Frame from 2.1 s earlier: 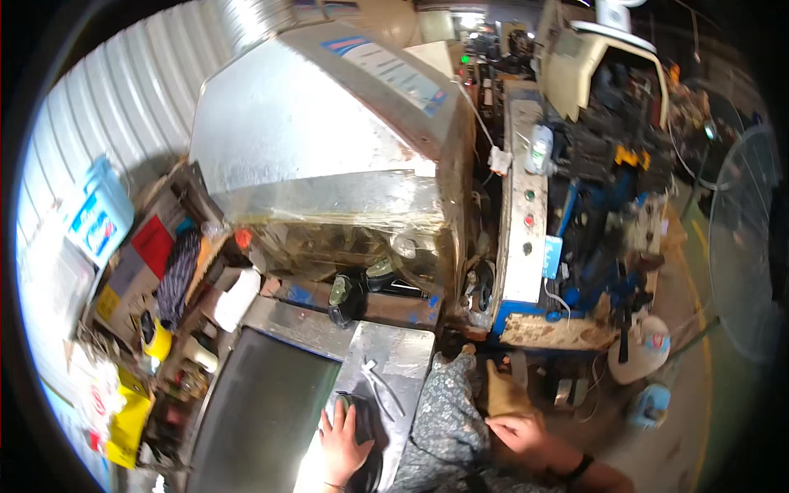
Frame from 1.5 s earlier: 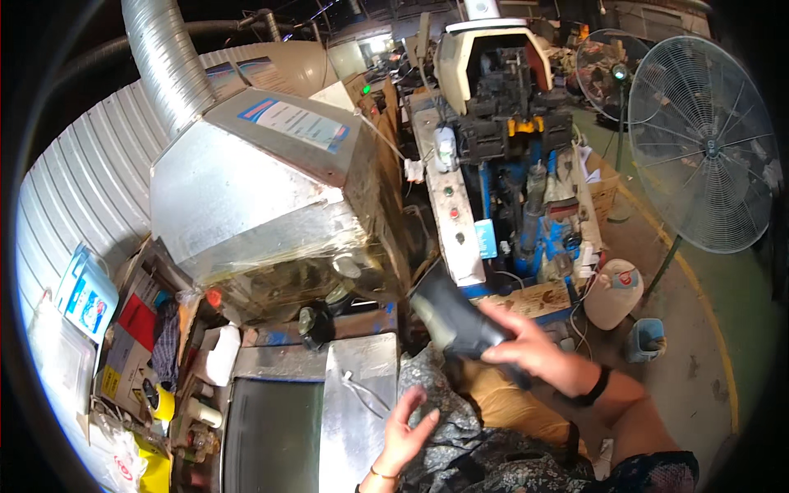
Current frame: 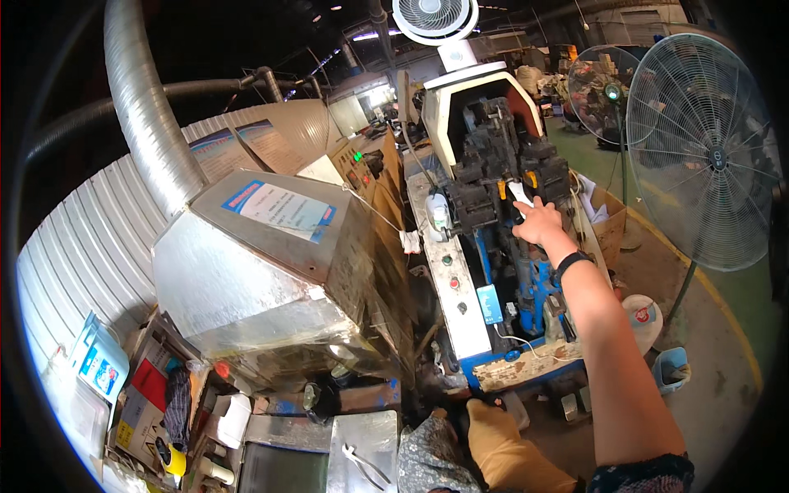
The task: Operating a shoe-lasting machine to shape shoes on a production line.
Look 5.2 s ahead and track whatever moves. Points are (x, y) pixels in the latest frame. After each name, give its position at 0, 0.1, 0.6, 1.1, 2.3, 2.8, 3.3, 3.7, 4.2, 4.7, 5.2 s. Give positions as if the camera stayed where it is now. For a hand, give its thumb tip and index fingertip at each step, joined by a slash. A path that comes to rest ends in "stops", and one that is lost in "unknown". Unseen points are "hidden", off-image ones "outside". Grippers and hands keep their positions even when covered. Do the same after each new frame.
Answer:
black shoe on green last with white insole: (521, 202) (521, 199) (520, 194) (521, 194) (521, 191) (526, 204) (495, 300) outside (279, 421) (289, 397) (283, 400)
left hand: outside outside outside outside outside outside outside/(436, 491) outside (284, 426)/(275, 420) (289, 402)/(287, 395) (314, 395)/(299, 384)
right hand: (518, 232)/(518, 202) (518, 231)/(519, 201) (518, 225)/(519, 197) (518, 225)/(519, 196) (522, 213)/(530, 185) (527, 235)/(537, 201) (526, 349)/(523, 304) outside (402, 489)/(401, 487) (400, 488)/(395, 484) (410, 491)/(406, 487)

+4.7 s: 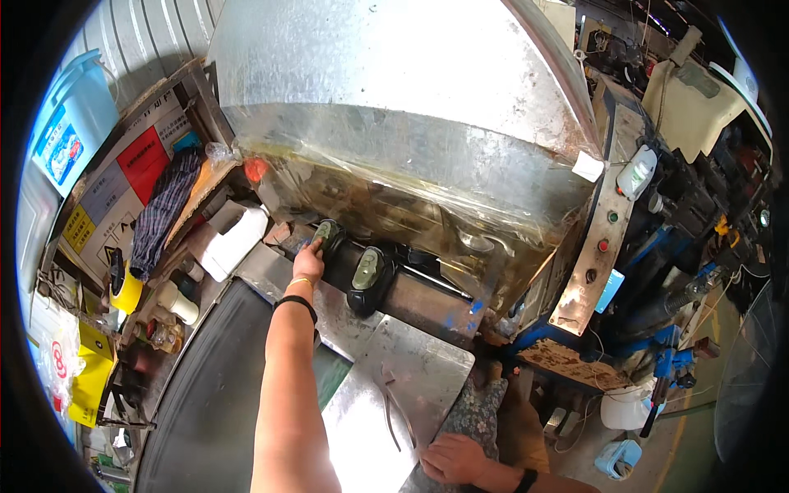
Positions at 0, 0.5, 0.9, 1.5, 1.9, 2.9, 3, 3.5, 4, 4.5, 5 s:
black shoe on green last: (370, 279) (357, 246) (345, 250) hidden hidden hidden hidden hidden hidden hidden hidden
yellowed clear plastic curtain: (382, 216) (382, 216) (416, 243) (395, 245) (384, 238) stops
left hand: (321, 251)/(323, 239) (360, 259)/(348, 233) (413, 259)/(414, 238) (385, 292)/(367, 287) (352, 438)/(343, 414) (359, 474)/(351, 455) (358, 474)/(351, 455) (356, 473)/(348, 454) (354, 471)/(345, 451) (366, 470)/(356, 451) (362, 472)/(353, 455)
right hand: (424, 460)/(423, 454) (428, 462)/(427, 457) (425, 474)/(428, 470) (423, 461)/(425, 456) (422, 455)/(430, 455) (634, 395)/(644, 391) (627, 399)/(626, 400) (633, 398)/(634, 400) (634, 396)/(637, 398) (637, 371)/(640, 370) (641, 387)/(646, 385)

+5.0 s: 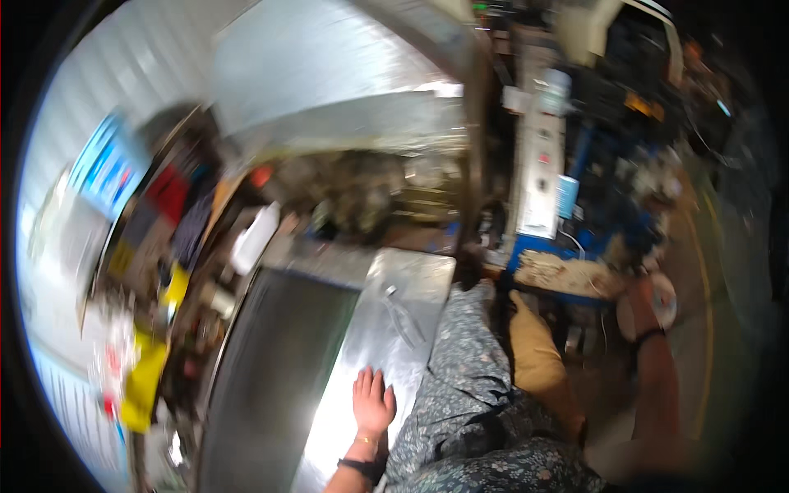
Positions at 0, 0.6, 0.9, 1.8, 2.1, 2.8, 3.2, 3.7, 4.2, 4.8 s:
black shoe on green last with white insole: hidden hidden hidden hidden hidden (360, 401) (507, 376) (491, 381) (479, 378) (478, 380)
left hand: (390, 389)/(379, 373) (384, 391)/(375, 375) (382, 392)/(373, 375) (285, 479)/(272, 478) (286, 483)/(276, 482) (366, 435)/(372, 418) (458, 352)/(466, 337) (465, 346)/(458, 328) (472, 360)/(446, 330) (469, 351)/(457, 327)
right hand: (629, 272)/(635, 270) (626, 281)/(633, 281) (626, 282)/(632, 281) (629, 279)/(636, 280) (628, 280)/(635, 281) (520, 325)/(511, 315) (500, 328)/(499, 317) (476, 350)/(476, 337) (478, 367)/(480, 347) (492, 356)/(489, 363)

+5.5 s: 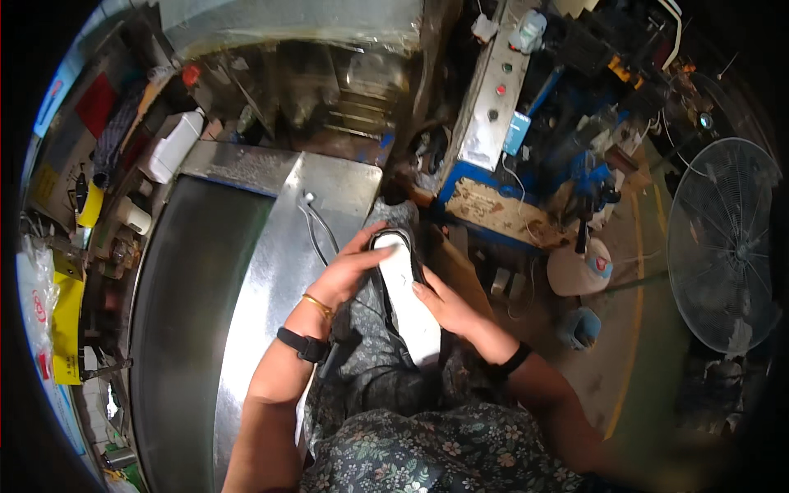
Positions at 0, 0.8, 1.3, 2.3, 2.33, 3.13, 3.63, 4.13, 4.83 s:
black shoe on green last with white insole: (406, 298) (376, 286) (506, 204) (631, 112) (631, 112) (633, 112) (627, 92) (631, 80) (631, 82)
left hand: (379, 242)/(386, 225) (328, 265)/(354, 263) (399, 316)/(391, 275) (390, 324)/(392, 312) stops
right hand: (415, 288)/(417, 263) (384, 274)/(393, 241) (529, 246)/(534, 192) (610, 142)/(627, 120) (610, 141)/(627, 119) (608, 132)/(625, 114) (606, 109)/(619, 93) (610, 100)/(623, 85) (612, 102)/(622, 85)

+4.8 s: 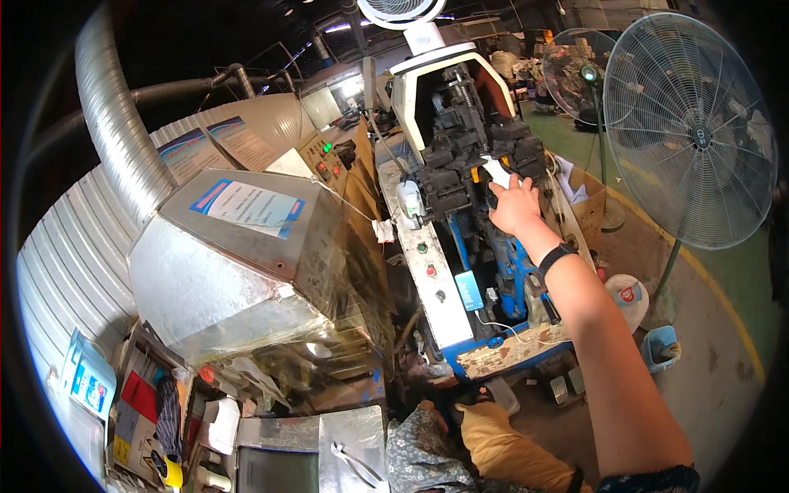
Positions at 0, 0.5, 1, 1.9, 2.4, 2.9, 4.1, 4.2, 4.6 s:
black shoe on green last with white insole: (497, 175) (501, 168) (511, 166) (517, 193) (432, 427) outside (309, 373) stops
left hand: outside outside outside outside (374, 463)/(394, 443) outside outside outside outside
right hand: (497, 212)/(494, 185) (498, 201)/(500, 166) (503, 197)/(506, 161) (520, 239)/(528, 196) (455, 491)/(457, 444) outside outside stops

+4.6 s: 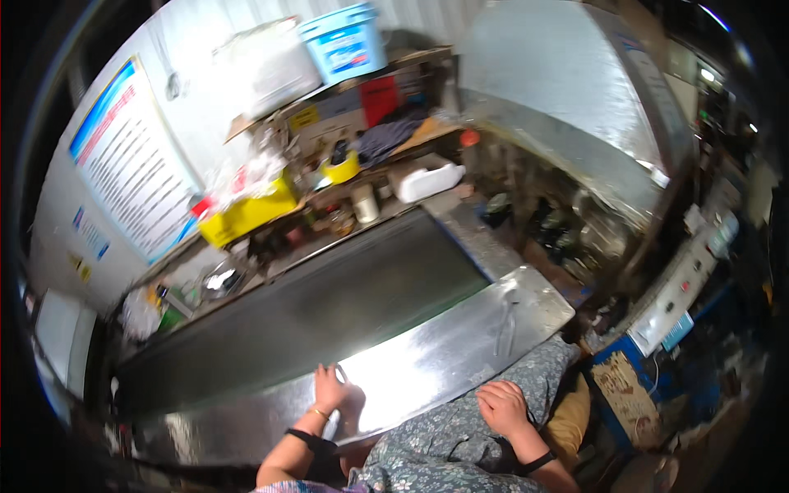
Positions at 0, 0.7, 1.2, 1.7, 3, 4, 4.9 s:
black shoe on green last with white insole: hidden hidden hidden hidden hidden (278, 397) (535, 421)
left hand: (349, 382)/(332, 364) (513, 411)/(520, 403) (514, 407)/(520, 401) (510, 401)/(512, 395) (450, 391)/(459, 372) (285, 384)/(283, 374) (544, 407)/(557, 363)
right hand: (481, 400)/(481, 395) (467, 402)/(470, 386) (464, 399)/(465, 384) (460, 392)/(460, 385) (473, 399)/(476, 396) (483, 397)/(483, 393) (553, 387)/(562, 372)

